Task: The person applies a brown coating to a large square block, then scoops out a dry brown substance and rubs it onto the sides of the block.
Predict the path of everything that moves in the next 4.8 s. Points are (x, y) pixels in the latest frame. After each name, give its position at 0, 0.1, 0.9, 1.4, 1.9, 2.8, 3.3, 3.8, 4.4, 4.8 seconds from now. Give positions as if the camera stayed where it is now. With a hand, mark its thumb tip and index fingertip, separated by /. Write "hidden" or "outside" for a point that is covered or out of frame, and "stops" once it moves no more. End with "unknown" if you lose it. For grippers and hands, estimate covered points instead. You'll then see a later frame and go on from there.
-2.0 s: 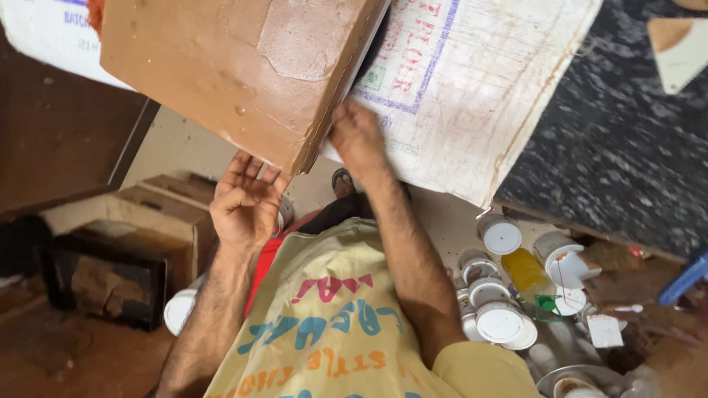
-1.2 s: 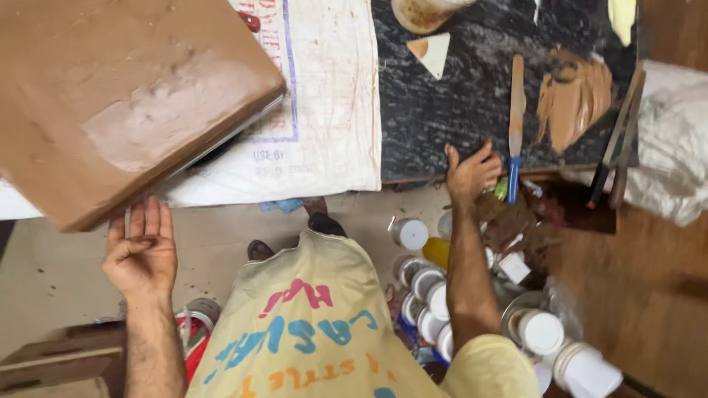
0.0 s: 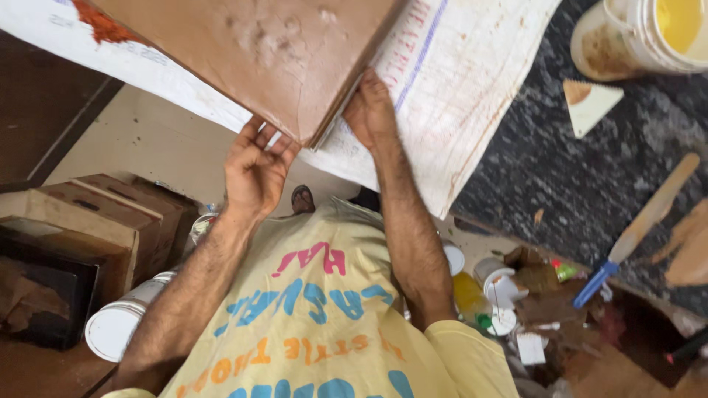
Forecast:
large chocolate-frosted rectangular cake on a board: (265, 39) (257, 39) (274, 12) (280, 8) (263, 22) (247, 15) (268, 12) (272, 4) (271, 14) (262, 10)
left hand: (266, 160)/(274, 112) (267, 157)/(273, 111) (243, 147)/(239, 117) (260, 154)/(261, 108) (253, 150)/(260, 105) (248, 156)/(243, 108) (252, 148)/(244, 103) (279, 149)/(286, 102) (274, 151)/(284, 108) (282, 151)/(290, 105)
right hand: (368, 75)/(349, 69) (346, 101)/(331, 97) (560, 226)/(601, 240) (475, 84)/(483, 71) outside (402, 178)/(416, 147) (573, 229)/(619, 254) (471, 82)/(457, 69) (402, 49)/(381, 42) (346, 137)/(342, 134)

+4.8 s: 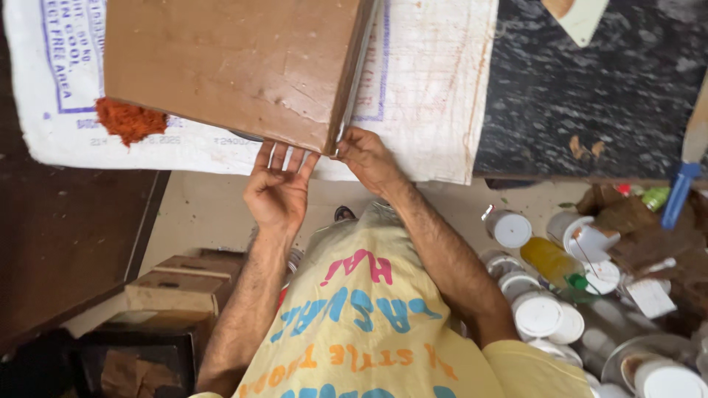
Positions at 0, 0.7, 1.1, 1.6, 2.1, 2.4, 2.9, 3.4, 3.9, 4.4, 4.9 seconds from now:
large chocolate-frosted rectangular cake on a board: (232, 55) (247, 16) (247, 16) (247, 16) (247, 16) (247, 16) (247, 16) (247, 16) (247, 16) (247, 16) (217, 49)
blue-handled palette knife: (694, 144) (694, 144) (688, 149) (669, 160) outside (581, 143) (670, 146) (685, 147) stops
left hand: (278, 175)/(276, 131) (345, 182)/(327, 152) (355, 181)/(322, 152) (329, 152)/(303, 137) (308, 155)/(297, 147) (296, 138)/(286, 135) (299, 132)/(290, 132) (297, 148)/(277, 140) (289, 141)/(267, 135) (298, 146)/(282, 151) (310, 175)/(294, 152)
right hand: (339, 145)/(334, 143) (546, 176)/(587, 210) (595, 196)/(647, 198) (600, 213)/(629, 183) (694, 195)/outside (582, 216)/(599, 194) (639, 227)/(658, 206) (485, 190)/(514, 161) (532, 191)/(549, 157) (561, 229)/(592, 206) (397, 155)/(390, 135)

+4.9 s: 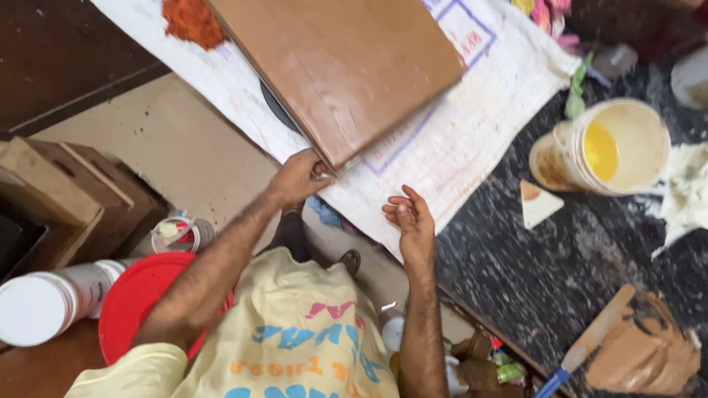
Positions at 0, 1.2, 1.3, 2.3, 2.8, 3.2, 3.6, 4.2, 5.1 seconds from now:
large chocolate-frosted rectangular cake on a board: (332, 61) (308, 21) (306, 18) (322, 8) stops
orange cloth rag: (194, 20) (194, 20) (194, 20) outside (201, 63) (150, 87) (142, 67) (190, 103) (266, 160)
left hand: (329, 182)/(326, 159) (333, 66)/(329, 39) (332, 65)/(328, 38) (254, 26)/outside (189, 31)/(199, 42) (148, 72)/(140, 51) (94, 32)/(130, 32) (229, 126)/(227, 123) (323, 213)/(307, 176)
right hand: (404, 204)/(405, 189) (385, 136)/(411, 126) (387, 135)/(412, 124) (374, 194)/(403, 189) (252, 142)/(258, 134) (143, 79)/(150, 81) (169, 98)/(175, 69) (331, 269)/(338, 258) (529, 309)/(530, 308)

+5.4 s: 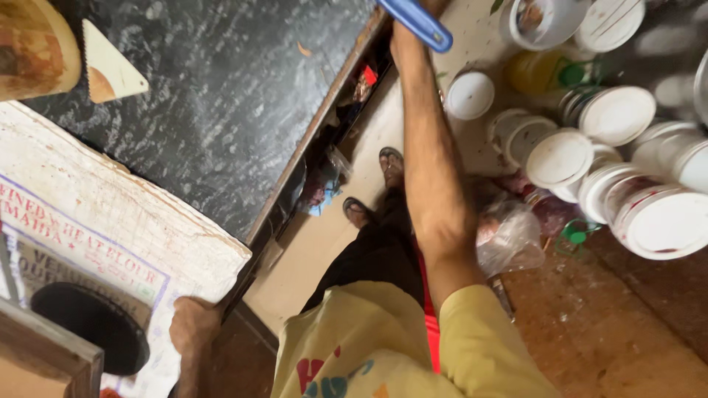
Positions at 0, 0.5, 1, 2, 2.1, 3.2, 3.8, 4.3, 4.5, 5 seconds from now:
small white plastic bucket: hidden (408, 242) (134, 288) (165, 248) (158, 247) (153, 257) (127, 272) (114, 291) (134, 262) (216, 224)
round white bucket lid: hidden (447, 226) (185, 207) (225, 188) (221, 186) outside (185, 41) stops
clear plastic bag of brown crumbs: hidden hidden hidden hidden hidden (133, 254) (136, 256) outside outside (124, 305)
left hand: (221, 300)/(186, 312) (182, 318)/(147, 324) (118, 363)/(86, 286) (101, 276)/(156, 272) (105, 257)/(149, 245) (105, 265)/(101, 249) (43, 333)/(61, 315) outside outside (107, 297)/(117, 281)
right hand: outside (439, 282)/(461, 244) (149, 314)/(155, 277) (118, 231)/(151, 202) (76, 229)/(101, 199) (123, 76)/(154, 65) (132, 270)/(107, 258) outside outside (113, 358)/(80, 313)

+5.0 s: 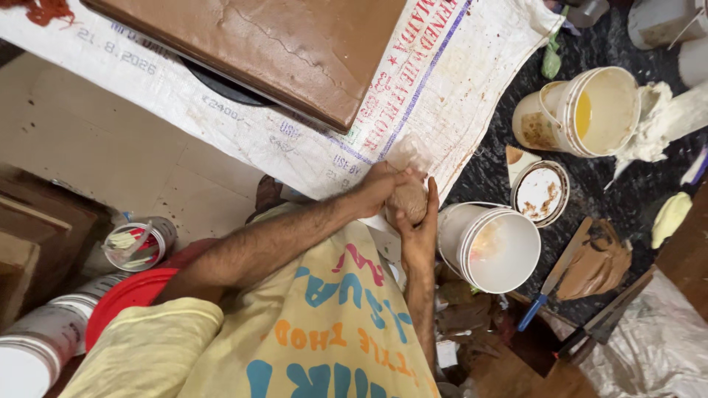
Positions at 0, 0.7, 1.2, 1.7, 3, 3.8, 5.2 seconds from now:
large chocolate-frosted rectangular cake on a board: (277, 39) (277, 39) (277, 39) (277, 39) (277, 39) (277, 39) outside
clear plastic bag of brown crumbs: (407, 186) (423, 164) (436, 125) (430, 97) (458, 122) (502, 151) (498, 51)
left hand: (409, 169)/(417, 172) (406, 162)/(409, 156) (316, 141)/(316, 128) (304, 124)/(308, 115) (301, 133)/(305, 123) (301, 135)/(308, 127) (297, 146)/(300, 115)
right hand: (399, 208)/(434, 180) (426, 181)/(447, 159) (454, 142)/(468, 117) (473, 124)/(484, 97) (490, 144)/(515, 124) (489, 162)/(486, 130) (463, 120)/(457, 119)

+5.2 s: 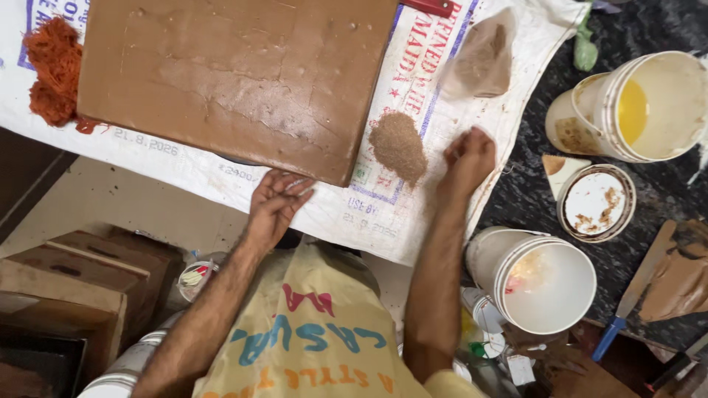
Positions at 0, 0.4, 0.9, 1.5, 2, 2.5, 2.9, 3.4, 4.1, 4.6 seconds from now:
large chocolate-frosted rectangular cake on a board: (238, 72) (245, 77) (266, 74) (282, 84) (283, 94) (290, 99) (284, 93) (268, 95) (281, 89) (270, 90)
left hand: (291, 198)/(289, 166) (276, 197)/(265, 148) (269, 202)/(270, 166) (260, 206)/(258, 165) (272, 200)/(265, 157) (279, 203)/(269, 158) (268, 210)/(264, 169) (260, 209)/(254, 166) (275, 195)/(263, 150) (273, 193)/(259, 148)
right hand: (474, 129)/(468, 127) (369, 147)/(390, 121) (423, 110)/(409, 98) (436, 75)/(436, 54) (373, 154)/(383, 120) (460, 147)/(458, 123) (433, 85)/(431, 72) (358, 118)/(337, 99) (364, 121)/(349, 105) (418, 140)/(414, 130)

